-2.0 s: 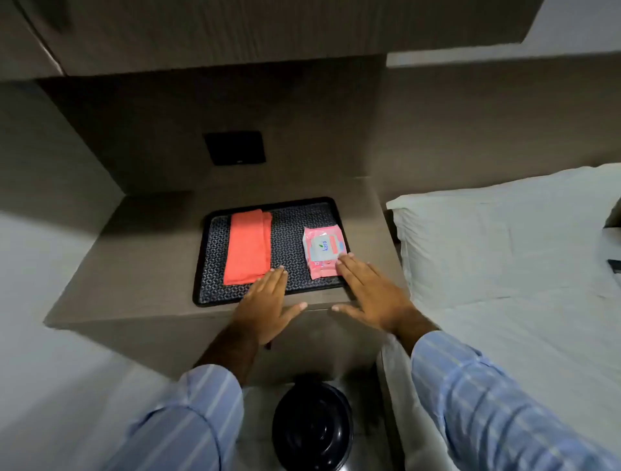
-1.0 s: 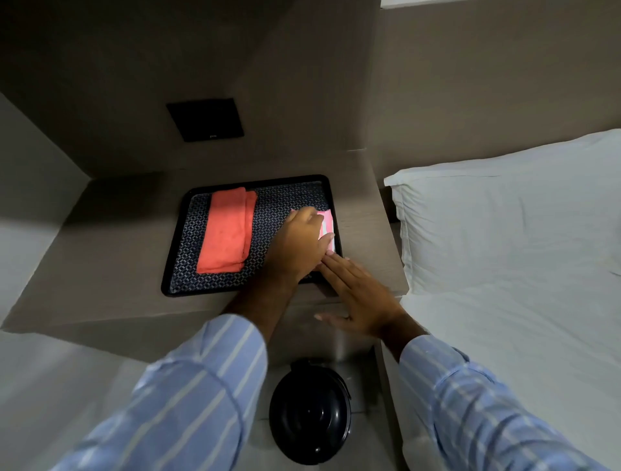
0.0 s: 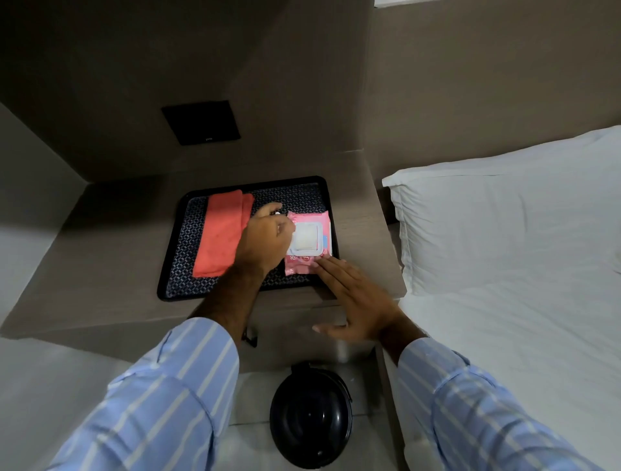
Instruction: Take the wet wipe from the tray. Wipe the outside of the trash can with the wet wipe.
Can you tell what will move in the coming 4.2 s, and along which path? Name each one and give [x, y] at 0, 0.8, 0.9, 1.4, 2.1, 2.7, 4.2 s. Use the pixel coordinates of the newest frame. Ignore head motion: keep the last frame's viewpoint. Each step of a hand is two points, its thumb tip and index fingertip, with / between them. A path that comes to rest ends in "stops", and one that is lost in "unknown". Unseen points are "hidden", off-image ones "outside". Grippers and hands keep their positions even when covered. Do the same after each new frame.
white wet wipe: hidden [307, 220] [308, 228] [330, 267] [337, 389] [365, 443] [310, 408]
black pedal trash can: [310, 417] [310, 417] [310, 417] [310, 417] [310, 417] [315, 422] [289, 438]
left hand: [285, 225]/[292, 230] [301, 221]/[306, 220] [303, 226]/[309, 226] [318, 271]/[321, 263] [325, 391]/[325, 388] [340, 393]/[339, 381] [284, 403]/[281, 411]
right hand: [313, 322]/[317, 262] [314, 322]/[318, 261] [313, 323]/[317, 261] [323, 275]/[321, 272] [341, 400]/[339, 397] [365, 443]/[362, 450] [311, 416]/[311, 405]

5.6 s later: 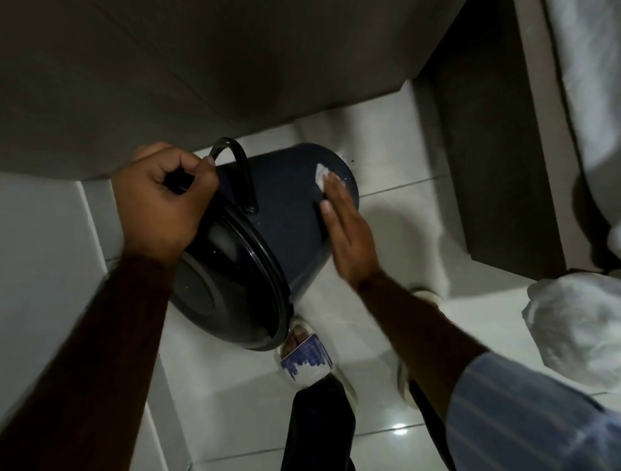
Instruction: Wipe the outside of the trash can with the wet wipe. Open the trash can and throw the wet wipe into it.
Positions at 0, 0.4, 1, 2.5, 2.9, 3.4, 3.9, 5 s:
white wet wipe: [323, 177] [301, 145] hidden hidden hidden [457, 193] [423, 182] [8, 313]
black pedal trash can: [260, 243] [257, 243] [263, 242] [323, 213] [341, 207] [357, 228] stops
left hand: [207, 162]/[208, 180] [212, 160]/[212, 183] [210, 170]/[213, 191] [401, 114]/[382, 126] [425, 126]/[404, 126] [470, 167]/[434, 145] [420, 170]/[418, 134] [43, 331]/[33, 298]
right hand: [322, 205]/[324, 179] [307, 139]/[299, 146] [355, 188]/[339, 194] [397, 205]/[385, 204] [426, 204]/[422, 204] [492, 171]/[462, 164] [455, 190]/[440, 157] [545, 368]/[504, 378]

